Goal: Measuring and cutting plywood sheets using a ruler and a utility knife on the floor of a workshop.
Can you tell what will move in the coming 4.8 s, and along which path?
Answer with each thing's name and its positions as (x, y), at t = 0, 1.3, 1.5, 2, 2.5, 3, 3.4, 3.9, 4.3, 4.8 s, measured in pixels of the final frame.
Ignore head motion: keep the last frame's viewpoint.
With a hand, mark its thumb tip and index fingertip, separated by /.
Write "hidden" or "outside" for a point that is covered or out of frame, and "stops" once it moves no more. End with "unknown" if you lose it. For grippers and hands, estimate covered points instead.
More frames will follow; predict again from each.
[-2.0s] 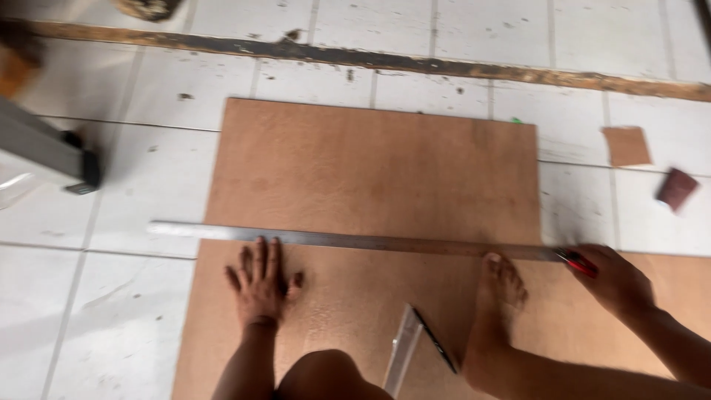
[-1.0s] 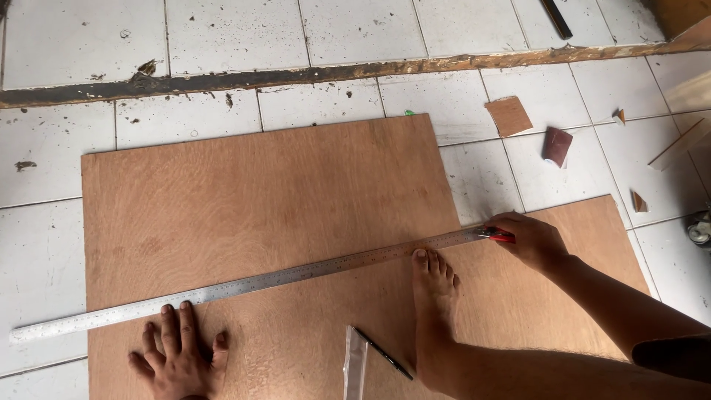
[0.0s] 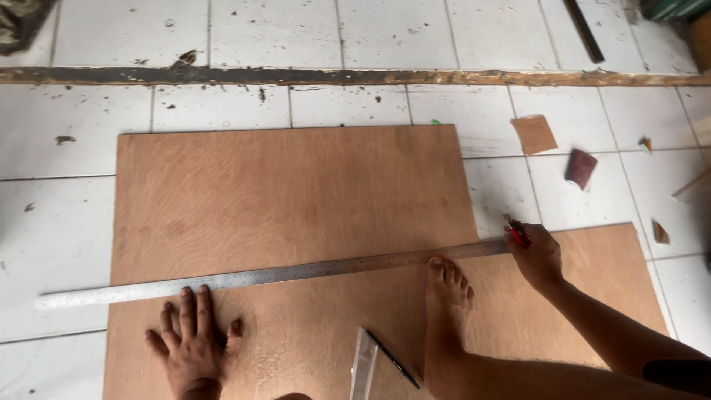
long steel ruler: (291, 272) (210, 296) (207, 297) (218, 297) (123, 304) (212, 291) (263, 282) (288, 272) (298, 270) (289, 269)
red utility knife: (518, 234) (110, 280) (102, 292) (110, 297) (158, 289) (229, 280) (289, 270) (369, 254) (419, 249) (474, 241)
left hand: (240, 323)/(203, 290) (211, 336)/(179, 304) (206, 337)/(176, 304) (205, 334)/(181, 303) (215, 333)/(187, 304) (220, 333)/(199, 299) (218, 332)/(197, 296) (218, 323)/(196, 289) (218, 319)/(196, 287) (218, 313)/(197, 284)
right hand: (510, 239)/(514, 233) (117, 283)/(143, 286) (110, 294)/(133, 294) (121, 300)/(139, 289) (174, 293)/(186, 279) (242, 278)/(255, 273) (304, 271)/(313, 266) (379, 253)/(388, 253) (430, 256)/(437, 251) (496, 242)/(493, 232)

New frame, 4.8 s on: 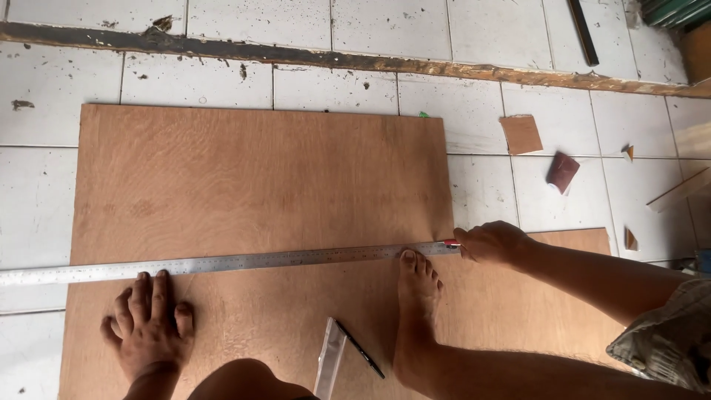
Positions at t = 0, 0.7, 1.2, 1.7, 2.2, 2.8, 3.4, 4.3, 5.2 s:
long steel ruler: (261, 261) (258, 257) (256, 263) (253, 356) (198, 377) (159, 384) (202, 376) (227, 369) hidden
red utility knife: (451, 243) (504, 237) (456, 241) (407, 224) (107, 265) (42, 280) (165, 267) (438, 249) (441, 250)
left hand: (181, 306)/(159, 274) (182, 305)/(159, 271) (181, 312)/(148, 279) (133, 393)/(76, 392) outside outside outside outside unknown
right hand: (473, 246)/(471, 236) (509, 233)/(516, 243) (454, 246)/(461, 247) (402, 237)/(404, 238) (118, 274)/(132, 273) (56, 283)/(75, 276) (183, 270)/(199, 267) (442, 255)/(448, 248) (440, 256)/(446, 254)

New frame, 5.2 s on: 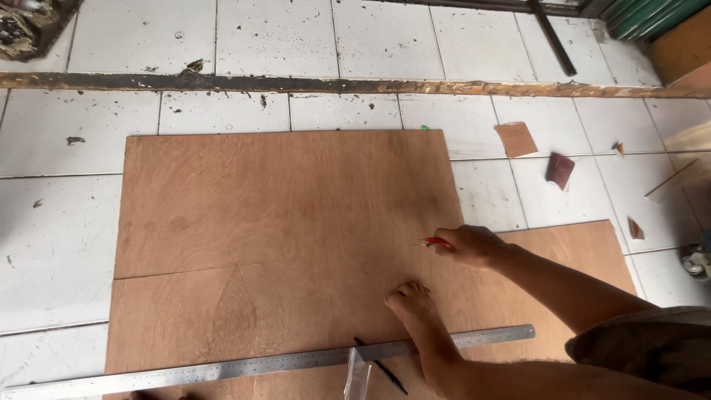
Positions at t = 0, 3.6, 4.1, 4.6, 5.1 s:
red utility knife: (439, 242) (368, 221) (370, 221) (443, 233) (412, 257)
smaller rectangular plywood panel: (291, 197) (283, 180) (303, 169) stops
right hand: (439, 247)/(444, 246) (370, 224)/(362, 198) (369, 225)/(365, 201) (442, 240)/(444, 229) (408, 257)/(412, 251)

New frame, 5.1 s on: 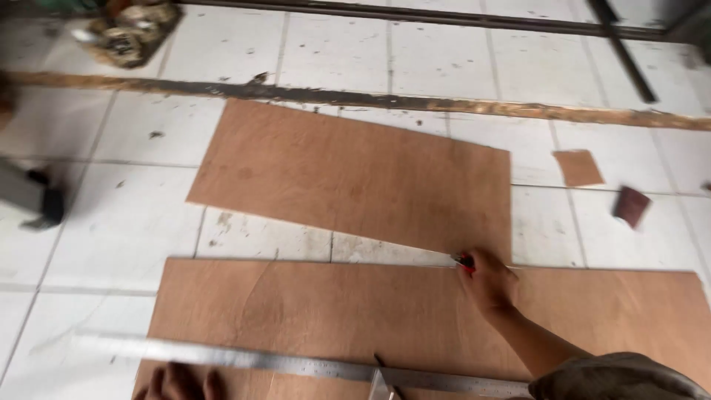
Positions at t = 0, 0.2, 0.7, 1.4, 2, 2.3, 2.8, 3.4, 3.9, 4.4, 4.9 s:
long steel ruler: hidden (335, 355) (348, 318) (366, 195) (484, 199) (485, 228) (470, 182) (459, 169) (489, 200) (497, 196) (472, 201)
red utility knife: (467, 264) (472, 256) (490, 254) (464, 200) (494, 189) (486, 215) (494, 172) (500, 161) (517, 198) (529, 191) (502, 192)
smaller rectangular plywood panel: (361, 181) (361, 181) (361, 181) (361, 181) (361, 181) (370, 163) (346, 147) (349, 126) (345, 89) (270, 84) (419, 189)
right hand: (462, 264)/(467, 258) (464, 256)/(472, 253) (462, 244)/(470, 245) (390, 196)/(401, 210) (473, 198)/(491, 208) (476, 226)/(490, 235) (461, 180)/(484, 197) (461, 167)/(487, 181) (492, 224)/(503, 209) (514, 209)/(521, 206) (494, 207)/(493, 192)

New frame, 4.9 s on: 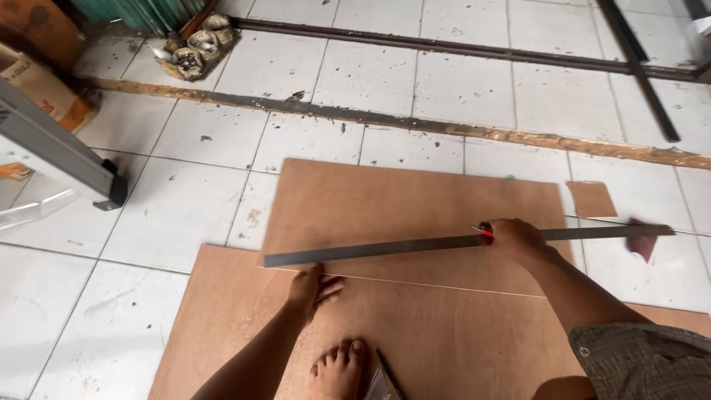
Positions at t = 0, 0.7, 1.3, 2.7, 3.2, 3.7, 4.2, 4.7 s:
long steel ruler: (469, 241) (501, 264) (483, 262) (477, 271) (473, 270) (476, 274) stops
red utility knife: (487, 233) (492, 253) (432, 312) (422, 317) stops
black pen: (390, 376) (390, 376) (390, 376) hidden (435, 262) (437, 266) (456, 263) (455, 260)
smaller rectangular plywood panel: (417, 224) (432, 233) (425, 230) stops
left hand: (319, 265)/(322, 272) (292, 260)/(270, 257) (293, 266)/(275, 265) (301, 257)/(273, 267) (301, 262)/(274, 265) (302, 261)/(275, 267) (297, 255)/(277, 269) (315, 262)/(277, 266)
right hand: (489, 249)/(491, 234) (506, 277)/(501, 258) (451, 327)/(444, 313) (396, 289)/(398, 293) (448, 280)/(448, 264) (448, 282)/(451, 273) (471, 286)/(470, 278) (470, 284)/(472, 277)

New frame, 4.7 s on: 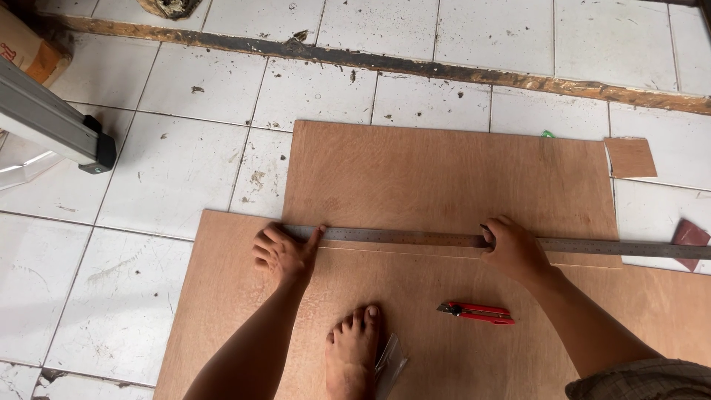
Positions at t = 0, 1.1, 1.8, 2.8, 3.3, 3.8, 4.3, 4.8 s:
long steel ruler: (505, 242) (497, 239) (486, 241) (487, 240) (486, 240) (491, 241) (497, 245) (499, 245)
black pen: (487, 236) (462, 219) (402, 206) (394, 208) (395, 209) (406, 189) (453, 228) (448, 229)
left hand: (322, 226)/(281, 228) (330, 220)/(279, 226) (329, 216)/(272, 226) (328, 221)/(276, 226) (330, 220)/(277, 225) (327, 219)/(274, 226) (320, 254)/(285, 238) (345, 259)/(322, 234)
right hand: (492, 252)/(495, 245) (458, 203)/(449, 191) (380, 216)/(377, 215) (373, 217)/(373, 220) (375, 216)/(373, 220) (388, 200)/(385, 198) (449, 249)/(450, 231) (452, 246)/(439, 227)

